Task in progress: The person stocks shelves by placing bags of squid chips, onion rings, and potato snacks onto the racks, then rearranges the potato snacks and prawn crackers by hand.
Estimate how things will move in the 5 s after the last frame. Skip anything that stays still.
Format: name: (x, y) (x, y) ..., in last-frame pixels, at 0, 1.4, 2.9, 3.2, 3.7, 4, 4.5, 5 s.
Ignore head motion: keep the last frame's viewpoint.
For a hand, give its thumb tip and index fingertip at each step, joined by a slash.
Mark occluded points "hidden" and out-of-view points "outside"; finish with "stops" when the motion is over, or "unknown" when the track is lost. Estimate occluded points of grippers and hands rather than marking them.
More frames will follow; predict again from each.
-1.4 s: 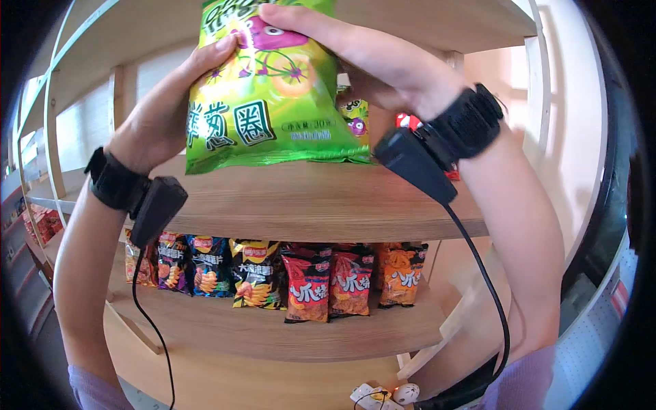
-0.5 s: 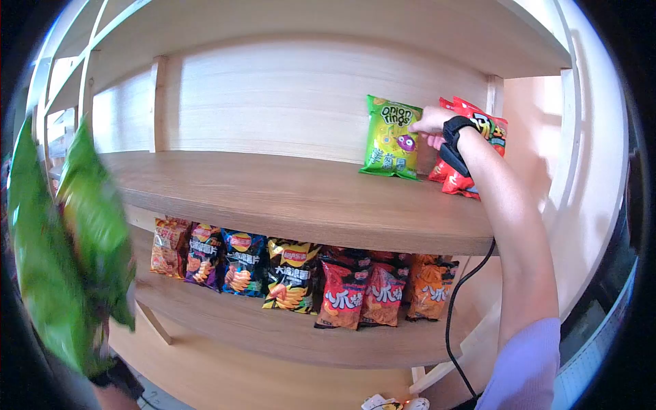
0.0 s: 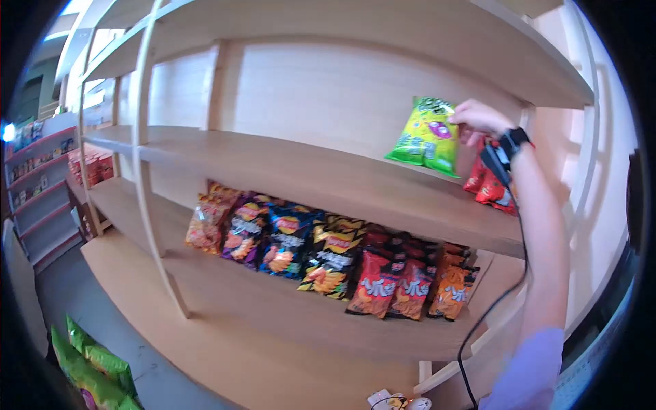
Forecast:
green onion rings bag: (90, 381) hidden (20, 202) (27, 183) (31, 180) (29, 181) (27, 180) (30, 175)
green onion rings bag: (102, 359) hidden (18, 195) (26, 175) (29, 174) (26, 177) (25, 176) (28, 171)
green onion rings bag: (428, 136) (34, 244) (45, 183) (46, 166) (38, 131) stops
right hand: (448, 118)/(450, 128) (36, 237)/(39, 241) (46, 179)/(47, 180) (49, 161)/(49, 162) (47, 124)/(47, 124) (48, 124)/(49, 125) (49, 127)/(50, 128) (47, 123)/(49, 121)

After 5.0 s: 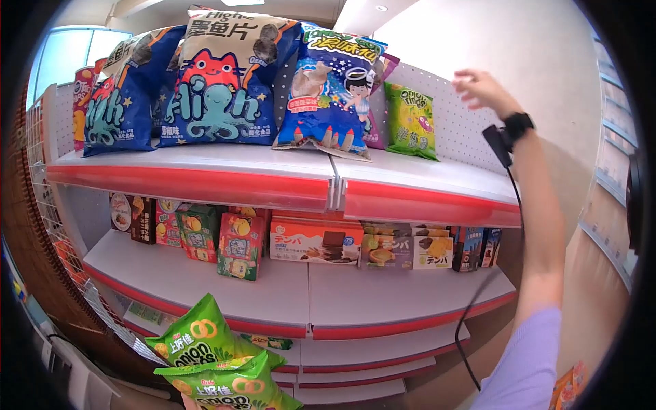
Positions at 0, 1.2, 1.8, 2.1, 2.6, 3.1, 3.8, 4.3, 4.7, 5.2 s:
green onion rings bag: (228, 391) (424, 123) (443, 128) (443, 128) (443, 128) (443, 128) hidden hidden hidden hidden
green onion rings bag: (205, 340) (249, 342) (317, 326) (387, 332) (444, 122) (439, 128) (439, 128) hidden hidden hidden
left hand: (227, 406)/(206, 375) (267, 388)/(238, 364) (317, 378)/(307, 356) (360, 387)/(380, 372) (303, 401)/(292, 363) (257, 392)/(249, 367) outside/(338, 408) unknown
right hand: (455, 86)/(455, 82) (434, 117)/(433, 126) (478, 280)/(472, 219) (415, 373)/(413, 299) (461, 135)/(451, 131) (480, 141)/(477, 130) unknown

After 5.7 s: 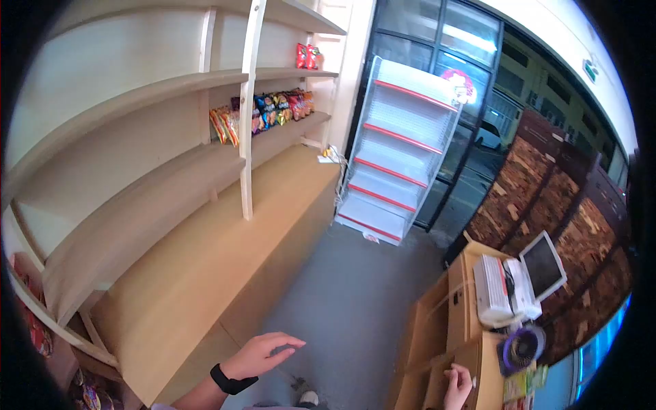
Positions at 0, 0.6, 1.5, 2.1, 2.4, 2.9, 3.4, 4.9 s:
red potato snack bag: (314, 57) (314, 57) (314, 57) (316, 58) (316, 58) (343, 78) (328, 126) (360, 188)
red potato snack bag: (301, 56) (301, 56) (301, 56) (301, 56) (301, 56) (301, 56) (301, 56) (335, 81)
left hand: (291, 354)/(301, 345) (309, 180)/(311, 177) (320, 135)/(318, 133) (326, 123)/(324, 123) (336, 123)/(333, 123) (347, 108)/(336, 105) (341, 119)/(336, 120) (374, 170)/(373, 176)
right hand: (452, 372)/(451, 367) (389, 186)/(387, 185) (350, 75)/(347, 76) (317, 52)/(316, 52) (316, 54)/(315, 54) (350, 78)/(349, 75) (336, 67)/(333, 69) (346, 78)/(341, 74)

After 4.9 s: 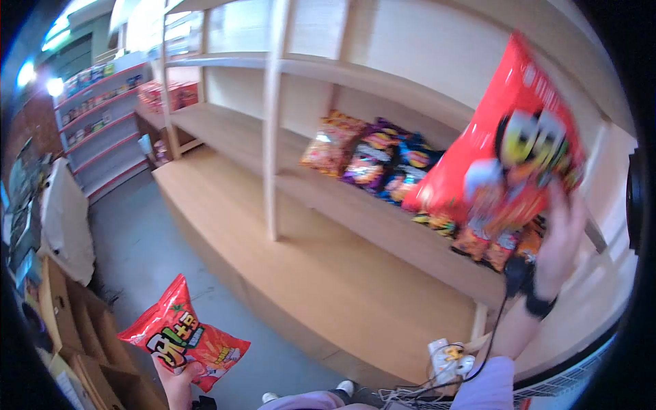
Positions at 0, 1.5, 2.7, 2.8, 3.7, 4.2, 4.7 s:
red potato snack bag: (184, 336) (74, 181) (95, 119) (100, 116) (107, 103) (108, 101) (111, 99)
red potato snack bag: (507, 149) (128, 143) (123, 98) (127, 97) (132, 56) stops
left hand: (186, 368)/(158, 338) (77, 183)/(70, 184) (96, 119)/(92, 120) (101, 116)/(98, 116) (109, 103)/(105, 103) (111, 100)/(106, 101) (114, 98)/(110, 99)
right hand: (557, 159)/(553, 144) (128, 137)/(129, 135) (126, 94)/(126, 95) (129, 93)/(129, 94) (136, 51)/(137, 52) stops

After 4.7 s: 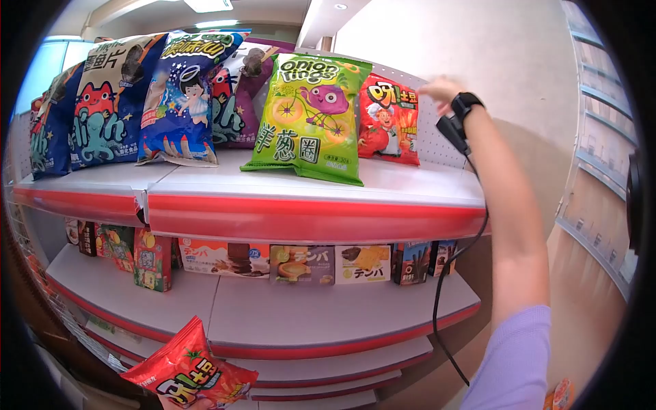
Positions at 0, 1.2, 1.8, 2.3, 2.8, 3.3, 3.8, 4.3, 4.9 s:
red potato snack bag: (191, 373) (466, 93) (406, 126) (403, 128) (402, 129) (402, 129) hidden hidden hidden
left hand: (208, 400)/(178, 375) (267, 405)/(226, 339) (190, 382)/(159, 349) (195, 375)/(168, 343) (199, 382)/(186, 354) outside/(278, 390) unknown
right hand: (415, 89)/(429, 89) (480, 89)/(471, 96) (421, 123)/(418, 125) (413, 124)/(410, 130) (485, 115)/(486, 87) outside unknown

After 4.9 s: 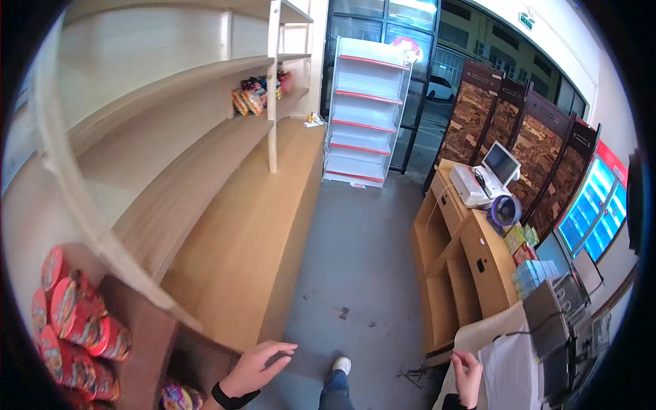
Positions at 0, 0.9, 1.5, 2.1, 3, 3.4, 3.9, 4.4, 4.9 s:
striped prawn cracker bag: (244, 101) (244, 101) (244, 101) (244, 101) (244, 101) (244, 101) (248, 104) (278, 90) (298, 118)
left hand: (288, 360)/(293, 348) (324, 150)/(323, 148) (332, 121)/(331, 120) (308, 110)/(305, 109) (311, 105)/(306, 103) (317, 117)/(311, 116) (314, 119)/(308, 117) (310, 113)/(301, 112) (313, 111)/(300, 114)
right hand: (455, 357)/(455, 351) (395, 147)/(394, 146) (384, 117)/(383, 117) (338, 100)/(336, 99) (304, 91)/(302, 92) (290, 93)/(284, 91) (259, 97)/(250, 95) (290, 86)/(283, 84) (304, 95)/(291, 93)

